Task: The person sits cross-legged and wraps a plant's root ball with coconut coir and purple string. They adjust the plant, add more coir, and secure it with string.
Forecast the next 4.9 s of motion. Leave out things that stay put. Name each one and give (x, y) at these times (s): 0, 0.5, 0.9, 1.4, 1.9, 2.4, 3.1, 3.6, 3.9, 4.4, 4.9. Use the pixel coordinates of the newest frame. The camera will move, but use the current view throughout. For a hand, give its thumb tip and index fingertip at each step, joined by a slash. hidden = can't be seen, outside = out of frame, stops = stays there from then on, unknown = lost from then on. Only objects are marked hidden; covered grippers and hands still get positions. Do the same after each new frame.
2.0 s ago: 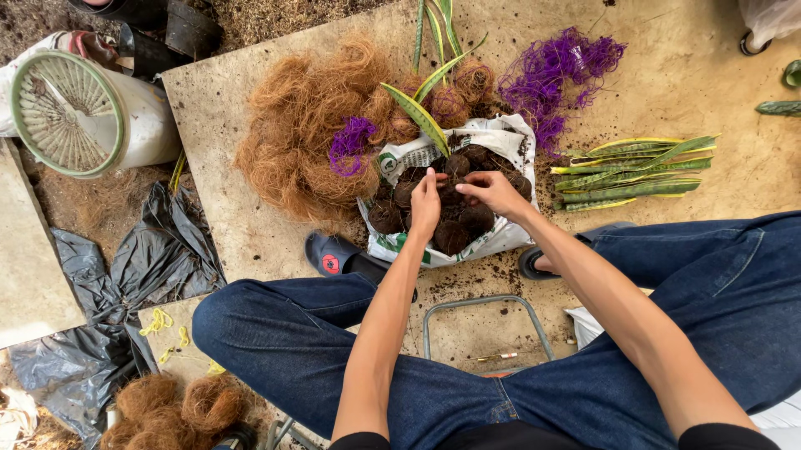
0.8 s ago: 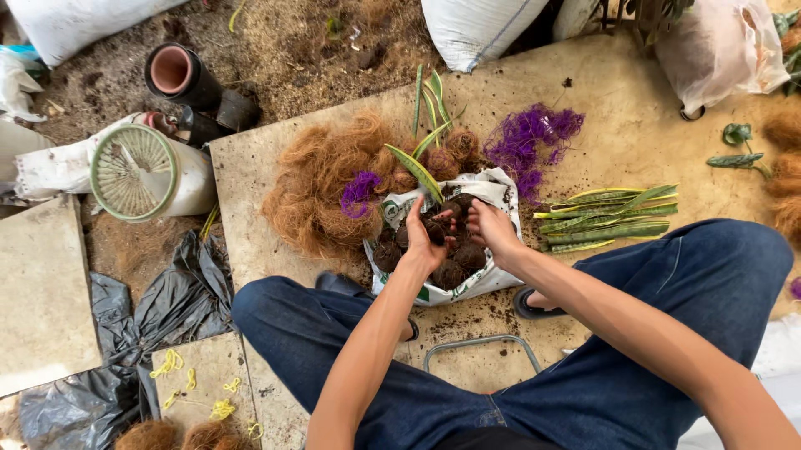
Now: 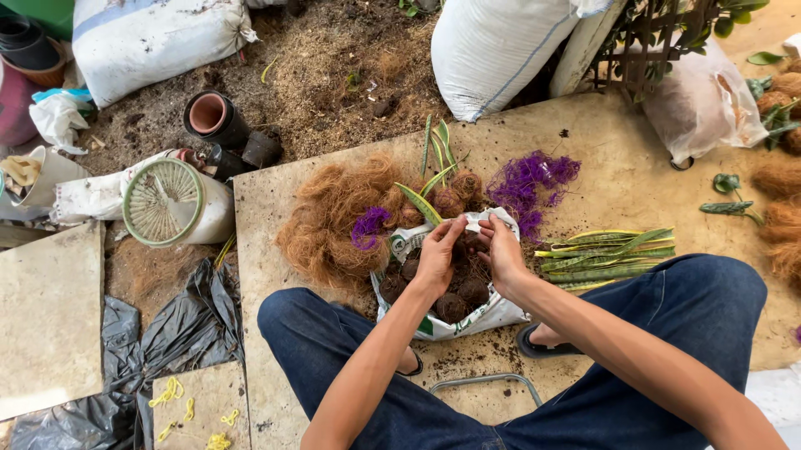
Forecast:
lump of dark soil: (469, 247) (484, 256) (465, 256) (485, 249) (512, 236) (475, 254) (478, 247) (486, 262) (487, 251) (508, 257) (507, 273)
left hand: (459, 220)/(464, 223) (497, 250)/(488, 237) (475, 243)/(467, 250) (492, 252)/(491, 229) (544, 265)/(540, 200) (465, 235)/(465, 221) (454, 221)/(473, 245) (471, 256)/(474, 212) (460, 236)/(465, 204) (475, 257)/(428, 245) (478, 256)/(446, 252)
right hand: (497, 217)/(480, 222) (500, 224)/(462, 234) (479, 225)/(445, 244) (500, 203)/(461, 229) (504, 199)/(489, 212) (495, 226)/(465, 233) (493, 228)/(455, 248) (485, 231)/(465, 240) (494, 221)/(473, 237) (511, 229)/(502, 246) (508, 242)/(498, 260)

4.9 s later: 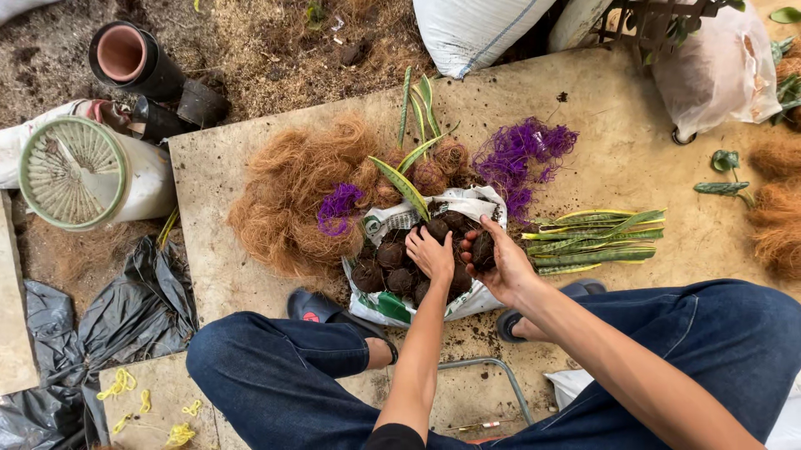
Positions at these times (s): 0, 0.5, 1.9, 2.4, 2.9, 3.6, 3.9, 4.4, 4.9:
snake plant leaf with soil root ball: (417, 201) (409, 200) (390, 220) (398, 227) (390, 243) (445, 245) (445, 231) (393, 239) (387, 250)
lump of dark soil: (483, 250) (482, 237) (449, 202) (448, 197) (438, 210) (471, 230) hidden hidden hidden
left hand: (452, 225)/(419, 220) (441, 215)/(414, 214) (421, 190)/(418, 179) (424, 193)/(425, 181) (431, 205)/(414, 186) (450, 217)/(448, 200) (464, 216)/(436, 185) (429, 196)/(433, 187) (447, 206)/(436, 187)
right hand: (486, 218)/(475, 236) (487, 208)/(474, 225) (461, 179)/(439, 172) (476, 191)/(452, 178) (454, 217)/(442, 185) (477, 196)/(450, 198) (478, 200)/(455, 186) (435, 237)/(461, 179) (489, 199)/(458, 197)

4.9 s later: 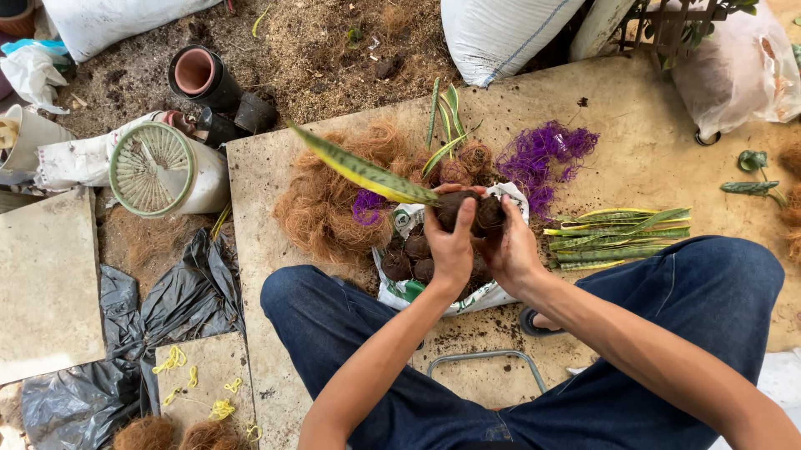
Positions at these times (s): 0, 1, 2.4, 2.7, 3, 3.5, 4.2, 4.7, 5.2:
snake plant leaf with soil root ball: (416, 195) (436, 189) (453, 192) (470, 199) (470, 179) (474, 200) (456, 195) (472, 210) (446, 229)
left hand: (469, 203)/(459, 187) (486, 220)/(477, 201) (436, 206)/(462, 208) (442, 210)/(462, 218) (443, 213)/(464, 187) (443, 200)/(470, 191) (416, 207)/(458, 208) (416, 195)/(442, 188) (420, 214)/(457, 217)
right hand: (509, 201)/(479, 201) (527, 184)/(464, 193) (494, 188)/(450, 212) (480, 200)/(457, 205) (498, 183)/(475, 177) (480, 195)/(454, 207) (468, 200)/(473, 239) (473, 192)/(454, 211) (473, 206)/(445, 228)

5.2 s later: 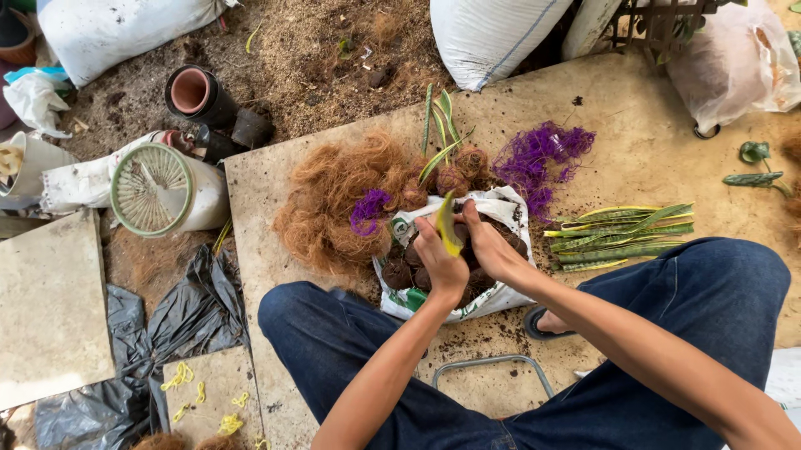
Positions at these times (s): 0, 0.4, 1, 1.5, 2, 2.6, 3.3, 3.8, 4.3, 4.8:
snake plant leaf with soil root ball: (451, 235) (442, 216) (455, 221) (437, 201) (459, 218) (447, 233) (464, 196) (467, 209) (449, 194) (485, 203)
left hand: (422, 222)/(461, 222) (419, 210)/(441, 203) (450, 202)/(456, 194) (428, 217)/(458, 203) (426, 220)/(454, 204) (433, 216)/(450, 200) (449, 211)/(477, 193) (446, 215)/(459, 186) (450, 212)/(462, 188) (467, 219)/(468, 179)
right hand: (476, 210)/(450, 232) (461, 217)/(477, 256) (469, 202)/(457, 248) (485, 195)/(451, 214) (468, 213)/(476, 252) (504, 186)/(444, 216) (515, 186)/(465, 223) (489, 197)/(457, 205) (473, 195)/(451, 218) (499, 180)/(459, 218)

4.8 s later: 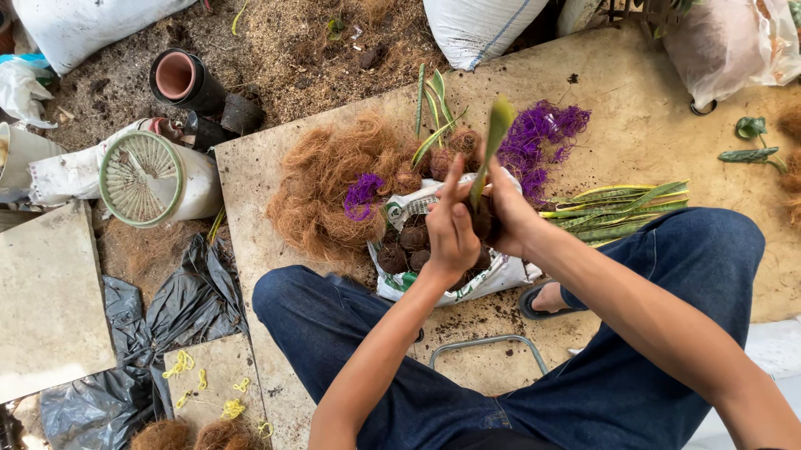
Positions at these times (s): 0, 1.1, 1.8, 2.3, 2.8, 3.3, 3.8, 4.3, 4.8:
snake plant leaf with soil root ball: (478, 185) (477, 188) (484, 196) (467, 198) (454, 205) (417, 191) (433, 183) stops
left hand: (460, 201)/(461, 160) (450, 194)/(465, 164) (447, 195)/(452, 168) (437, 195)/(455, 178) (438, 196)/(457, 189) (412, 206)/(448, 180) (422, 192)/(461, 186) (427, 186)/(449, 172) (421, 186)/(459, 186)
right hand: (493, 161)/(453, 200) (467, 183)/(453, 190) (463, 179)/(462, 194) (468, 172)/(450, 196) (450, 187)/(441, 211) (463, 164)/(434, 198) (450, 174)/(442, 218) (451, 185)/(428, 197) (449, 198)/(434, 208)

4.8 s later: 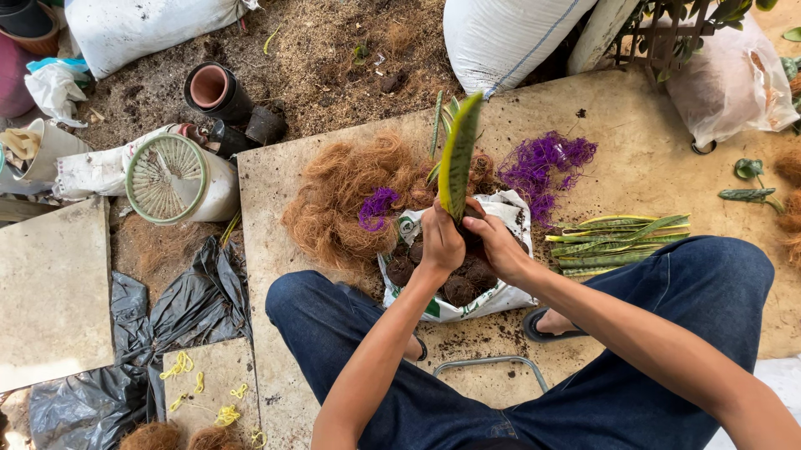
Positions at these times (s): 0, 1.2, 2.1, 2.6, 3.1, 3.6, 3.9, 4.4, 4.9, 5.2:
snake plant leaf with soil root ball: (453, 200) (450, 210) (464, 190) (464, 221) (464, 211) (455, 213) (455, 203) (443, 192) (476, 207) (490, 203)
left hand: (442, 201)/(477, 205) (436, 207)/(483, 190) (439, 216)/(462, 185) (441, 214)/(466, 177) (442, 204)/(469, 181) (464, 203)/(487, 186) (454, 200)/(490, 188) (437, 213)/(469, 184) (466, 217)/(477, 188) (484, 227)/(492, 194)
right hand: (465, 217)/(450, 226) (475, 205)/(453, 206) (502, 199)/(461, 203) (477, 210)/(454, 213) (485, 200)/(455, 208) (483, 219)/(466, 215) (476, 228)/(467, 221) (502, 201)/(460, 195) (484, 202)/(462, 213) (498, 179)/(451, 198)

